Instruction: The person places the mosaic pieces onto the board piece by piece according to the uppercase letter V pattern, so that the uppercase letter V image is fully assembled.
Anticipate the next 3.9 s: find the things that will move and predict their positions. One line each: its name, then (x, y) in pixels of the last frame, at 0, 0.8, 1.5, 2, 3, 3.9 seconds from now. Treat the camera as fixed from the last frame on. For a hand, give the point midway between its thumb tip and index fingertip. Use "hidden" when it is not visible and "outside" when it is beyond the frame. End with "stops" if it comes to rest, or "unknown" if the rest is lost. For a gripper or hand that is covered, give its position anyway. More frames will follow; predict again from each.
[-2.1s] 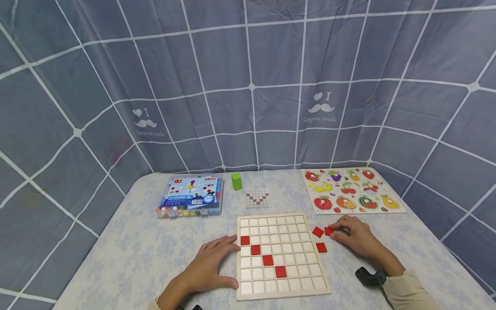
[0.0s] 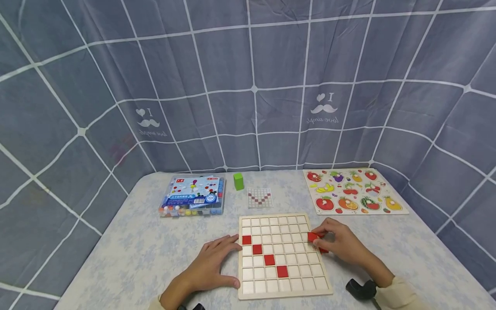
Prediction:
red square mosaic tile: (312, 237) (290, 260) stops
right hand: (310, 239) (288, 262) (287, 260) (287, 261) (307, 234) (318, 234)

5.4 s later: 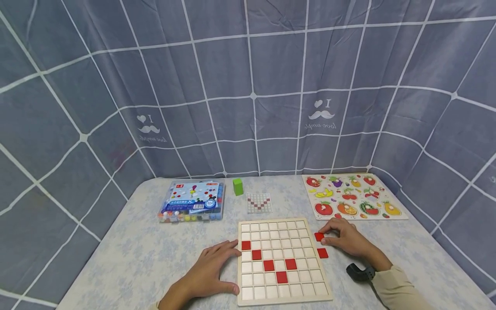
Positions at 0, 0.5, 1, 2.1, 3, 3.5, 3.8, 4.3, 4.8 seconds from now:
red square mosaic tile: (319, 236) (318, 234) (306, 242) (297, 250) stops
right hand: (318, 238) (317, 236) (303, 244) (296, 253) (296, 254) (296, 254) (296, 254) (298, 249) (321, 246)

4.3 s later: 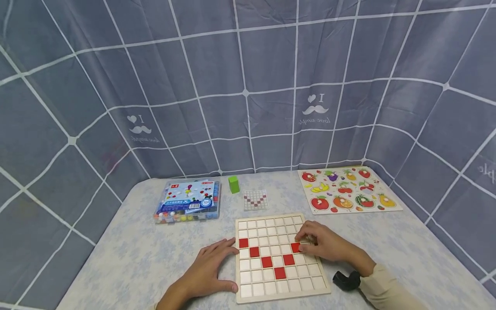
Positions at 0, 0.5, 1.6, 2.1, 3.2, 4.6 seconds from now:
red square mosaic tile: (320, 248) (320, 248) (319, 245) (319, 245) (317, 237) (303, 237)
right hand: (295, 246) (318, 242) (318, 248) (319, 248) (317, 240) (303, 240)

